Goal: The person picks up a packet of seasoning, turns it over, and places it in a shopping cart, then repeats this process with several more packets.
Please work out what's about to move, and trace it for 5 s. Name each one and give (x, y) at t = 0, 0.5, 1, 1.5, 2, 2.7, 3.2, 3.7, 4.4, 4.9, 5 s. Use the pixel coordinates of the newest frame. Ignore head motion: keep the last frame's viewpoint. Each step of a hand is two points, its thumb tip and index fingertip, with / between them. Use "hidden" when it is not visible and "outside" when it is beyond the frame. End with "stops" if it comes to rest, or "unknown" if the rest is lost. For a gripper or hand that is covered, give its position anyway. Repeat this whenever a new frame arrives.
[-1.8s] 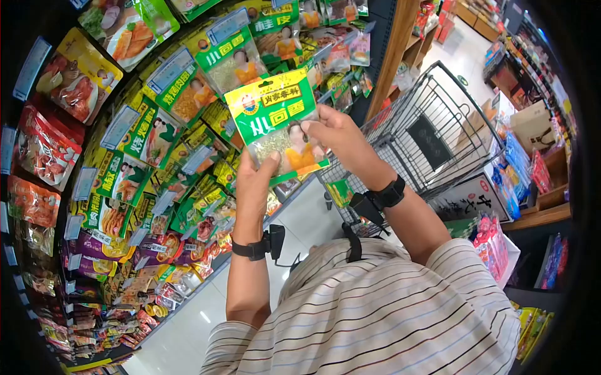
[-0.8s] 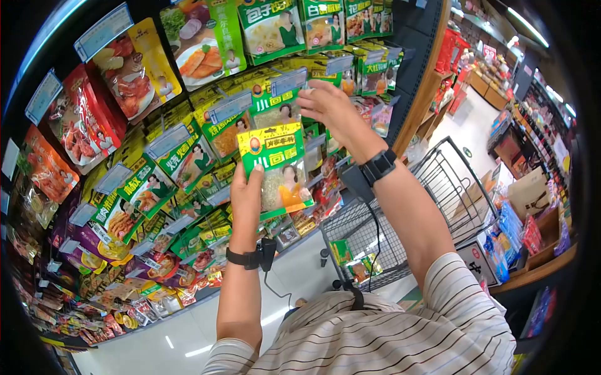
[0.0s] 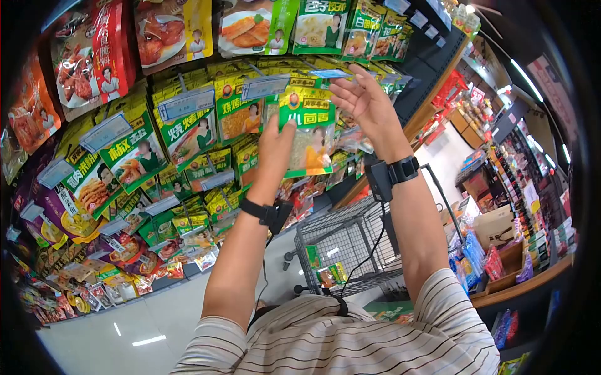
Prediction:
green and yellow fennel seed packet: (307, 129) (307, 113) (304, 113) (296, 106) stops
orange meat skewer seasoning packet: (332, 276) (332, 276) (332, 276) (332, 276) (332, 276) (332, 276) (333, 273) (331, 276) (329, 274) (357, 252) (361, 244)
left hand: (292, 121)/(292, 117) (293, 102)/(291, 98) (291, 102)/(285, 99) (284, 105)/(278, 103) (304, 231)/(300, 224) (316, 271)/(309, 273) (321, 272)/(314, 276) (320, 270)/(314, 274) (318, 271)/(313, 273) (311, 268)/(306, 268) (316, 266)/(309, 260)
right hand: (361, 76)/(351, 67) (361, 75)/(350, 67) (359, 82)/(347, 74) (365, 121)/(353, 111) (368, 217)/(361, 215) (351, 240)/(347, 242) (341, 268)/(343, 269) (340, 270)/(342, 276) (341, 272)/(344, 274) (357, 254)/(355, 257) (361, 247)/(357, 249)

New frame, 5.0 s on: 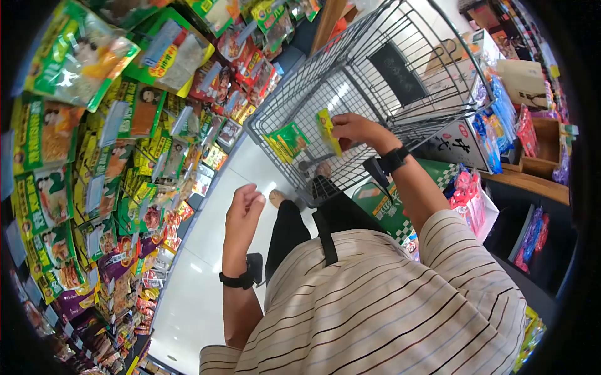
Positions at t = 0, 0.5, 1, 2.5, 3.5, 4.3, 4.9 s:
orange meat skewer seasoning packet: (330, 132) (216, 210) (150, 239) (130, 234) (115, 244) (107, 231) (74, 231)
left hand: (263, 199)/(255, 187) (236, 220)/(204, 193) (158, 259)/(158, 237) (135, 268)/(115, 249) (139, 267)/(131, 238) (129, 266)/(120, 241) (125, 275)/(100, 249)
right hand: (333, 134)/(330, 136) (222, 219)/(200, 200) (182, 230)/(178, 209) (158, 234)/(154, 220) (154, 266)/(148, 242) (165, 257)/(156, 238) (144, 268)/(121, 247)

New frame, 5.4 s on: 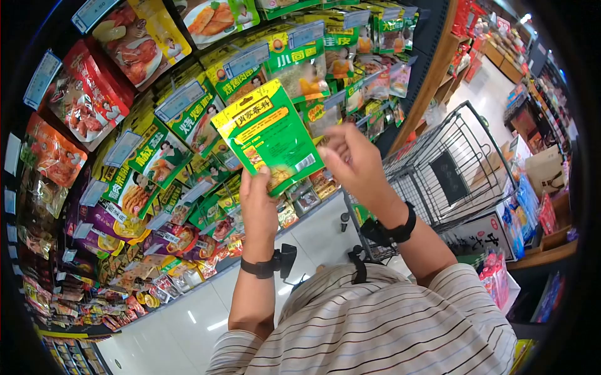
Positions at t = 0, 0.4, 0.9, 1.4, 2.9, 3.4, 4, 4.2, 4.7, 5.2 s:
orange meat skewer seasoning packet: (268, 138) (277, 123) (253, 140) (250, 136) (244, 88) stops
green barbecue seasoning packet: hidden hidden (363, 214) (363, 214) (363, 214) (363, 214) (363, 214) (361, 213) (360, 213) (368, 203)
left hand: (265, 167)/(265, 151) (281, 157)/(267, 138) (234, 148)/(241, 138) (231, 140)/(239, 133) (235, 104)/(225, 99) (308, 225)/(308, 226) (342, 230)/(340, 235) stops
right hand: (319, 156)/(325, 139) (303, 151)/(310, 142) (281, 86)/(283, 77) (266, 48)/(265, 39) (307, 71)/(296, 70) (385, 149)/(378, 152) (366, 218)/(368, 217) (364, 221)/(364, 223) (359, 224)/(359, 226) (375, 205)/(375, 207)

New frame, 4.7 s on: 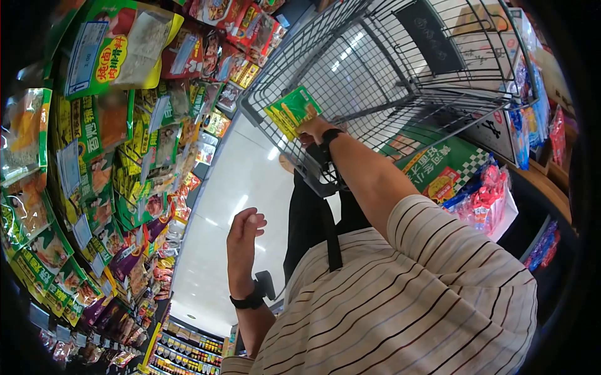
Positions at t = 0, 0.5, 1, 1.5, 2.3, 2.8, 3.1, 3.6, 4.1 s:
green barbecue seasoning packet: (293, 112) (296, 103) (290, 164) (220, 238) (197, 268) (204, 288) (216, 325) (214, 374) (160, 340)
left hand: (253, 216)/(255, 211) (249, 219)/(252, 212) (258, 199)/(230, 168) (201, 248)/(214, 224) (192, 291)/(197, 269) (205, 304)/(202, 284) (196, 327)/(186, 312) outside/(237, 358) (185, 357)/(174, 343)
right hand: (294, 130)/(297, 129) (309, 104)/(308, 106) (341, 157)/(325, 157) (296, 262)/(284, 234) (247, 291)/(234, 267) (255, 316)/(238, 291) (271, 341)/(249, 320) (275, 371)/(261, 370) outside

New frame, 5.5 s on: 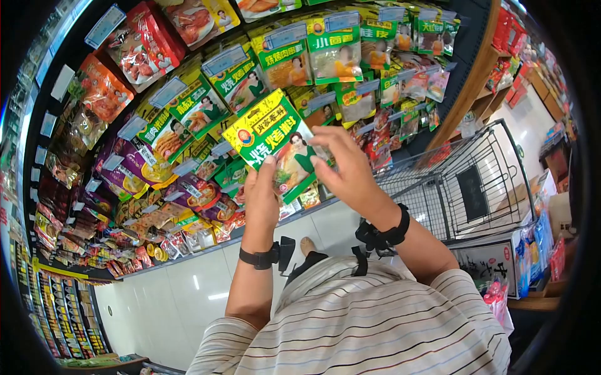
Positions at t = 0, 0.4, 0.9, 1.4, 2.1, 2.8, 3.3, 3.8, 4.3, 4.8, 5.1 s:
green barbecue seasoning packet: (274, 146) (267, 141) (232, 127) (226, 115) (225, 93) (235, 91) (230, 77) (224, 57) (244, 70) stops
blue price tag holder: (224, 61) (224, 61) (224, 61) (224, 63) (210, 47) (223, 60) stops
left hand: (270, 157)/(281, 148) (255, 148)/(261, 140) (224, 132)/(231, 126) (219, 119)/(227, 113) (218, 95)/(228, 90) (226, 91)/(232, 88) (226, 98)/(219, 88) (227, 110)/(224, 100) (264, 132)/(269, 129) (350, 184)/(350, 186) (354, 195)/(353, 198)
right hand: (317, 162)/(317, 140) (294, 136)/(292, 128) (257, 78)/(258, 67) (243, 57)/(247, 50) (230, 30)/(227, 36) (255, 57)/(246, 61) (238, 73)/(241, 67) (230, 70)/(234, 67) (335, 110)/(326, 114) (401, 191)/(398, 195) (387, 209)/(383, 216)

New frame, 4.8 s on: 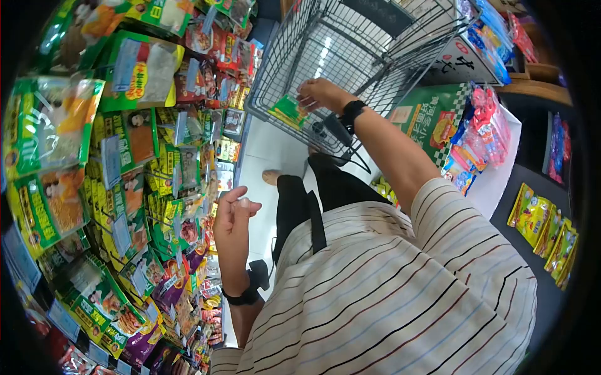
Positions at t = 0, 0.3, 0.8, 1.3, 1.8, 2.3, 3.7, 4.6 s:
green barbecue seasoning packet: (288, 112) (288, 112) (287, 111) (285, 111) (286, 108) (291, 136) (137, 227) (132, 262)
left hand: (243, 199)/(245, 190) (259, 188)/(261, 182) (267, 182)/(267, 178) (268, 177)/(268, 175) (264, 173)/(263, 166) (273, 150)/(260, 129) (182, 282)/(164, 264) (161, 304)/(144, 281)
right hand: (300, 89)/(300, 94) (301, 107)/(305, 116) (300, 111)/(299, 118) (294, 115)/(296, 116) (305, 94)/(303, 98) (324, 111)/(307, 114) (172, 244)/(156, 224) (196, 289)/(166, 273)

